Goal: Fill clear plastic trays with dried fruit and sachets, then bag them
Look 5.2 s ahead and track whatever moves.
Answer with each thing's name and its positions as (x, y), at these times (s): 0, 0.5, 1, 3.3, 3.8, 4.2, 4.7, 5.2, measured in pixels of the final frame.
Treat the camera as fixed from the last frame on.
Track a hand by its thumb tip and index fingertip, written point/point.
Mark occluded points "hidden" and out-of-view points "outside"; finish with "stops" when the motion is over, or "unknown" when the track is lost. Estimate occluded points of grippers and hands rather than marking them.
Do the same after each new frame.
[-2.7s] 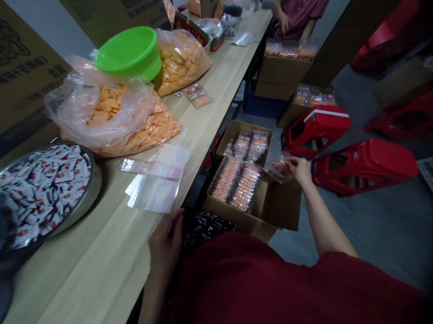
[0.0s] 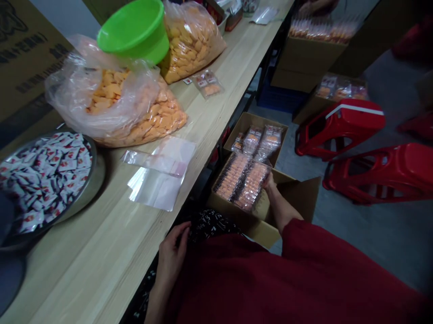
clear plastic compartment tray: hidden hidden hidden hidden outside hidden outside (94, 286)

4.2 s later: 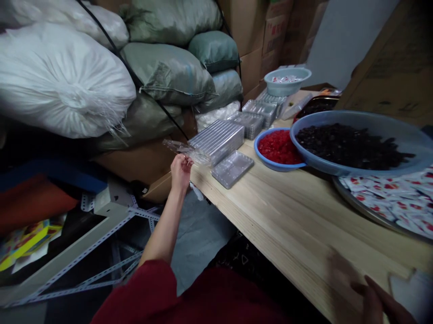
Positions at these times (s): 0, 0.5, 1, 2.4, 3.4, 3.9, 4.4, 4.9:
clear plastic compartment tray: (186, 151) (305, 223) (304, 239) (304, 234) stops
red and dark dried fruit pieces: hidden hidden hidden (361, 149) (329, 233) stops
red and dark dried fruit pieces: hidden hidden hidden hidden hidden hidden (329, 140) (338, 249)
left hand: (187, 156)/(186, 159) (278, 223)/(276, 217) (280, 154)/(280, 151) (373, 159)/(372, 155) (280, 153)/(279, 150) (323, 134)/(328, 132) (343, 138)/(336, 142) (342, 256)/(342, 255)

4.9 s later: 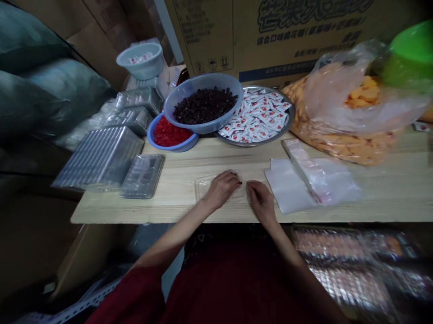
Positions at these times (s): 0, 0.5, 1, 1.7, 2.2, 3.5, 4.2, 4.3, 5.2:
red dried fruit pieces: hidden hidden hidden hidden (171, 130) (233, 191) (232, 188) (235, 188) (243, 194)
left hand: (240, 185)/(241, 184) (230, 179)/(236, 176) (231, 184)/(234, 180) (178, 139)/(173, 135) (177, 132)/(171, 132) (232, 193)/(234, 189) (232, 188)/(235, 185) (233, 190)/(237, 187) (212, 163)/(215, 157)
right hand: (252, 189)/(246, 185) (238, 186)/(235, 177) (238, 188)/(236, 179) (239, 195)/(238, 186) (240, 195)/(238, 186) (246, 196)/(240, 190) (241, 195)/(236, 190) (241, 195)/(236, 192) (252, 168)/(251, 157)

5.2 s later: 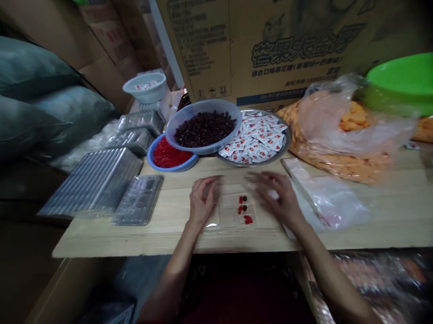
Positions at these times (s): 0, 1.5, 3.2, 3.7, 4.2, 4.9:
white and red sachet: hidden (226, 192) (226, 204) stops
orange mango-shaped piece: hidden hidden hidden (383, 113) (316, 150) (204, 209)
orange mango-shaped piece: hidden hidden hidden (386, 111) (326, 138) (232, 199)
left hand: (215, 185)/(218, 180) (228, 188)/(230, 188) (220, 218)/(224, 214) (218, 217)/(220, 213) (231, 204)/(232, 199) (209, 210)/(204, 207)
right hand: (256, 191)/(254, 179) (232, 215)/(228, 214) (333, 130)/(333, 125) (368, 115)/(373, 110) (318, 149)/(327, 128) (229, 204)/(228, 193)

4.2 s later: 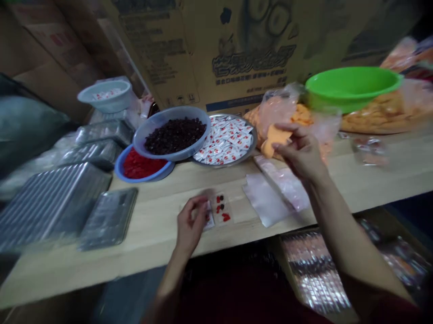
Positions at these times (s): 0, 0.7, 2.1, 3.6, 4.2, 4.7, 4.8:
clear plastic tray lid: hidden hidden hidden (109, 213) (108, 215) (106, 215) (94, 219)
orange mango-shaped piece: (269, 147) (180, 216) (181, 221) (184, 223) stops
orange mango-shaped piece: (279, 136) (208, 202) (185, 212) stops
left hand: (205, 205)/(207, 200) (187, 215)/(181, 212) (186, 222)/(181, 213) (120, 216)/(123, 219) (122, 214)/(125, 218) (111, 221)/(115, 217) (98, 225)/(103, 222)
right hand: (270, 145)/(275, 128) (205, 205)/(204, 195) (199, 211)/(193, 203) (225, 209)/(223, 199) stops

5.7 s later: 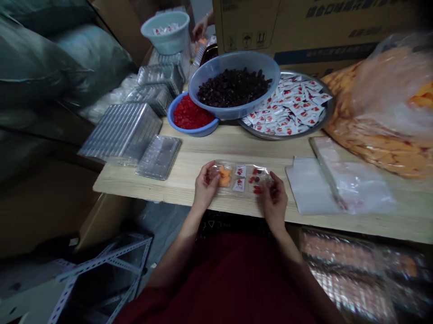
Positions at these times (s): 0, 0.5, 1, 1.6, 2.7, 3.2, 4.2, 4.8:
clear plastic compartment tray: (240, 180) (238, 172) (242, 200) (248, 196) (254, 177) (270, 187) (275, 199) (277, 201)
clear plastic tray lid: (240, 176) (238, 170) (242, 198) (250, 194) (257, 175) (274, 185) (280, 197) (281, 199)
red and dark dried fruit pieces: (257, 171) (257, 171) (259, 191) (270, 182) (279, 159) (296, 170) (308, 187) (308, 189)
red and dark dried fruit pieces: (254, 179) (254, 179) (258, 201) (270, 193) (280, 169) (296, 182) (307, 199) (308, 200)
red dried fruit pieces: (258, 190) (258, 190) (260, 211) (277, 204) (291, 177) (308, 191) (315, 210) (316, 212)
white and red sachet: (241, 172) (241, 172) (243, 190) (254, 187) (262, 169) (280, 179) (289, 192) (291, 193)
white and red sachet: (239, 184) (239, 184) (241, 207) (257, 203) (269, 182) (287, 195) (293, 210) (295, 211)
orange mango-shaped piece: (224, 181) (224, 181) (225, 203) (237, 203) (247, 190) (264, 199) (269, 211) (270, 210)
orange mango-shaped piece: (225, 172) (225, 172) (226, 193) (233, 192) (242, 179) (256, 187) (262, 196) (264, 195)
left hand: (221, 174)/(214, 162) (219, 157)/(221, 154) (224, 194)/(220, 190) (238, 194)/(236, 187) (247, 177)/(245, 173) (264, 190)/(258, 182) (270, 202)/(265, 191) (270, 199)/(266, 191)
right hand: (266, 186)/(270, 173) (260, 171)/(259, 160) (266, 195)/(261, 184) (284, 194)/(283, 181) (302, 189)/(303, 191) (315, 188)/(316, 192) (308, 182)/(306, 186) (307, 183)/(303, 186)

